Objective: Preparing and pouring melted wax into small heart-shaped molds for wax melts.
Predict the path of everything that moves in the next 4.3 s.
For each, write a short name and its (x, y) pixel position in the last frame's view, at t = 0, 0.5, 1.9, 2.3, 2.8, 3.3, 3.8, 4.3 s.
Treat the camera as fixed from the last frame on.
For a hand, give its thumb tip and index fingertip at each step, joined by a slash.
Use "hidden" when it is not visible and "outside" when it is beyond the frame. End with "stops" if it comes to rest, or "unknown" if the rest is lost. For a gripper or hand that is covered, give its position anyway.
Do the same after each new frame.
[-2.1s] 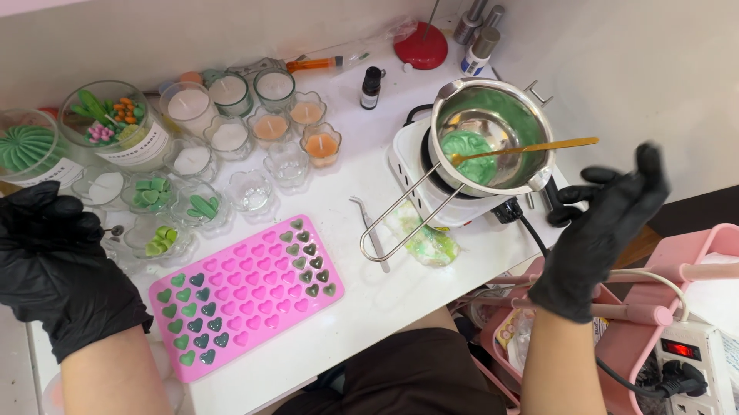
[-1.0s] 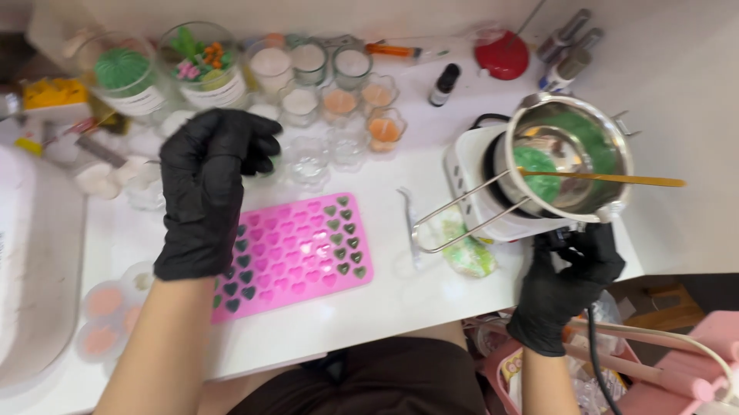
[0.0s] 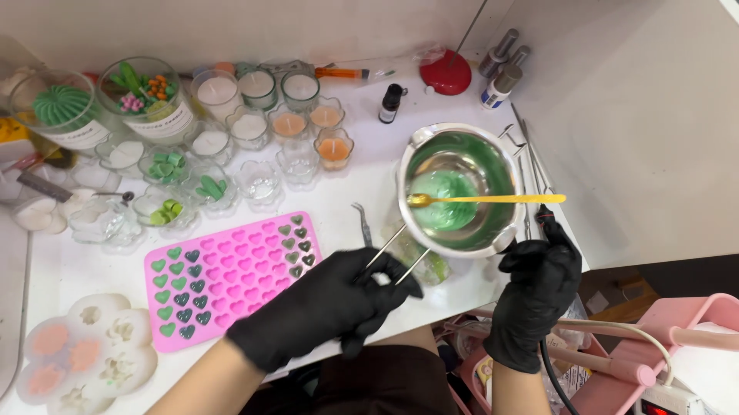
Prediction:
steel melting pot with wire handle: (460, 191) (331, 252) (171, 270) (146, 273) (152, 268) (190, 266) (209, 265) (172, 269)
long gold spoon: (487, 199) (368, 265) (350, 244) (348, 255) (341, 261) (319, 246) (310, 246) (334, 248)
left hand: (401, 294)/(414, 296) (296, 410)/(304, 377) outside outside/(168, 414) outside outside outside outside
right hand: (553, 254)/(548, 222) (394, 273)/(389, 244) (363, 255)/(351, 243) (357, 267)/(349, 255) (342, 274)/(336, 264) (320, 266)/(315, 253) (319, 258)/(309, 246) (344, 262)/(331, 249)

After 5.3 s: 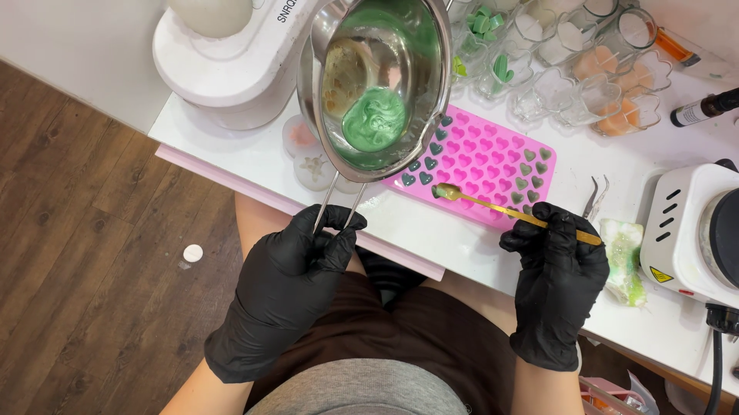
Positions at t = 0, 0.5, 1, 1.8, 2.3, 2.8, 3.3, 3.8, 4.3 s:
steel melting pot with wire handle: (375, 86) (434, 123) (452, 138) (402, 97) (402, 100) (444, 132) (458, 140) (403, 101) (396, 96)
long gold spoon: (518, 214) (527, 190) (510, 188) (520, 211) (517, 210) (531, 189) (513, 186) (522, 193) (527, 200)
left hand: (350, 241)/(349, 218) (377, 264)/(381, 238) (384, 272)/(391, 245) (359, 240)/(361, 220) (359, 241)/(361, 221) (381, 265)/(385, 239) (385, 270)/(393, 244) (358, 241)/(358, 217) (355, 241)/(354, 218)
right hand: (562, 225)/(554, 212) (576, 201)/(567, 187) (561, 203)/(546, 187) (567, 226)/(558, 211) (562, 221)/(552, 208) (578, 204)/(572, 190) (561, 197)/(547, 182) (572, 207)/(555, 190) (571, 211)/(564, 199)

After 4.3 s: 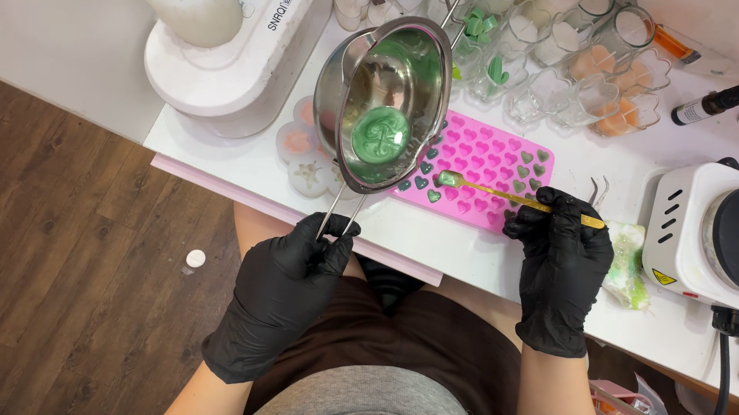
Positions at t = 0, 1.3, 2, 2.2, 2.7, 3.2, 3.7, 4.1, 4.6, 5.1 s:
steel melting pot with wire handle: (385, 104) (445, 146) (392, 112) (372, 99) (384, 107) (402, 119) (448, 154) (441, 148) (396, 111) (394, 108)
long gold spoon: (521, 201) (502, 181) (514, 189) (516, 195) (522, 203) (524, 194) (513, 190) (516, 190) (522, 202) (528, 206)
left hand: (349, 246)/(348, 224) (381, 275)/(385, 247) (353, 249)/(352, 224) (341, 242)/(340, 223) (347, 247)/(345, 225) (359, 256)/(358, 232) (382, 287)/(383, 255) (380, 277)/(380, 249) (358, 247)/(358, 226) (357, 244)/(355, 225)
right hand: (564, 210)/(556, 198) (551, 188)/(540, 175) (566, 202)/(555, 188) (562, 206)/(553, 194) (563, 214)/(557, 201) (572, 207)/(557, 192) (555, 202)/(548, 189) (568, 202)/(556, 189) (564, 220)/(562, 202) (570, 216)/(564, 206)

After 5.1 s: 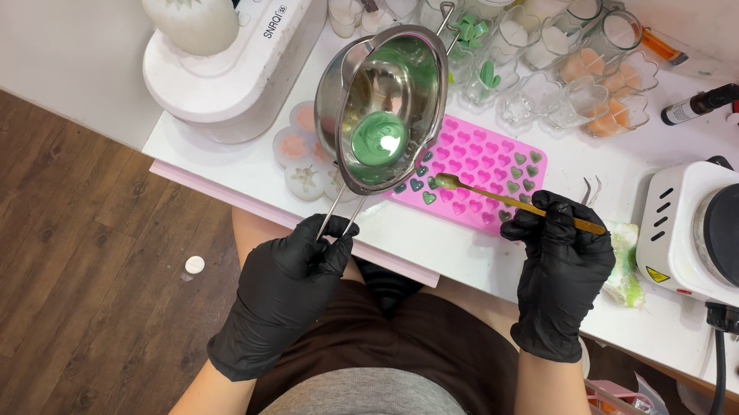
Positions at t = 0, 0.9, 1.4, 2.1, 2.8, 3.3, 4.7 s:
steel melting pot with wire handle: (383, 108) (435, 146) (418, 134) (376, 109) (416, 133) (433, 142) (395, 117)
long gold spoon: (520, 204) (494, 183) (507, 183) (516, 188) (512, 176) (500, 178) (512, 176)
left hand: (349, 245)/(347, 226) (375, 273)/(374, 246) (369, 263)/(368, 237) (345, 245)/(342, 225) (369, 261)/(368, 237) (379, 269)/(378, 243) (355, 246)/(352, 226)
right hand: (560, 213)/(555, 203) (540, 192)/(532, 181) (555, 193)/(543, 179) (558, 197)/(549, 187) (556, 186)/(548, 174) (548, 189)/(541, 178) (559, 190)/(544, 175)

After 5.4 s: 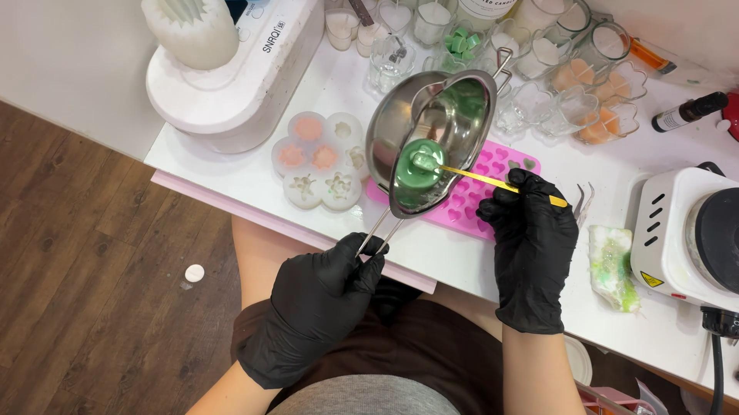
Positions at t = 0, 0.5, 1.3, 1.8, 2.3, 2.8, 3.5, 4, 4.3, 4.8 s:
steel melting pot with wire handle: (432, 142) (390, 115) (394, 117) (433, 124) (427, 108) (399, 68) (404, 69) (421, 99) (433, 105) (401, 85)
long gold spoon: (491, 181) (510, 192) (512, 187) (500, 169) (507, 157) (513, 177) (514, 176) (501, 144) (493, 150) (512, 163)
left hand: (378, 264)/(378, 241) (357, 250)/(354, 229) (361, 245)/(358, 226) (384, 248)/(381, 230) (382, 233)/(381, 213) (364, 203)/(360, 185) (366, 203)/(362, 184) (372, 225)/(368, 201) (377, 233)/(375, 210) (360, 216)/(357, 194)
right hand: (537, 192)/(529, 180) (554, 203)/(541, 187) (557, 197)/(540, 185) (539, 174)/(526, 163) (556, 163)/(538, 153) (553, 182)/(536, 173) (555, 180)/(537, 171) (539, 147)/(531, 134) (532, 152)/(516, 141) (563, 169)/(546, 159)

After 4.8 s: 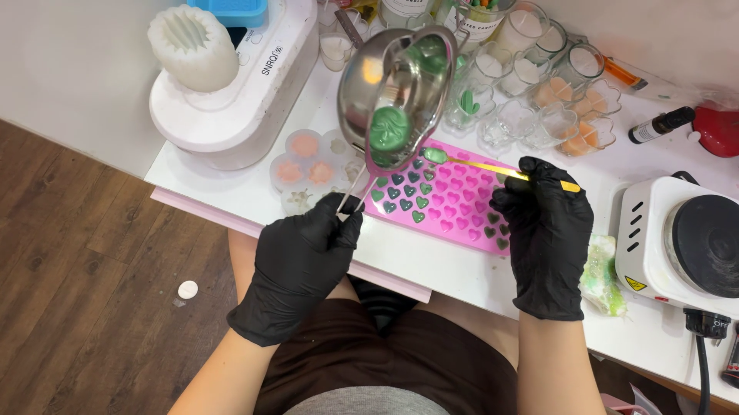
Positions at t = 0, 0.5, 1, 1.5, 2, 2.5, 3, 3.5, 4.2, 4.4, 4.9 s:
steel melting pot with wire handle: (398, 96) (401, 94) (416, 109) (432, 124) (411, 104) (414, 102) (420, 111) (435, 117) (403, 95) (406, 97) (415, 108)
long gold spoon: (501, 171) (506, 185) (511, 171) (482, 168) (506, 182) (508, 188) (505, 163) (486, 161) (510, 173) (511, 174) (513, 164)
left hand: (358, 219)/(355, 199) (358, 216)/(355, 195) (368, 225)/(364, 202) (375, 236)/(372, 217) (366, 227)/(359, 204) (368, 226)/(360, 201) (370, 229)/(365, 207) (378, 234)/(371, 214) (361, 221)/(358, 198) (364, 224)/(359, 200) (368, 225)/(360, 201)
right hand: (548, 177)/(532, 167) (540, 193)/(537, 182) (554, 184)/(541, 173) (519, 172)/(505, 163) (550, 189)/(535, 181) (543, 196)/(539, 185) (550, 173)/(544, 164) (526, 165)/(511, 155) (552, 183)/(543, 172) (549, 182)/(542, 172) (555, 177)/(545, 164)

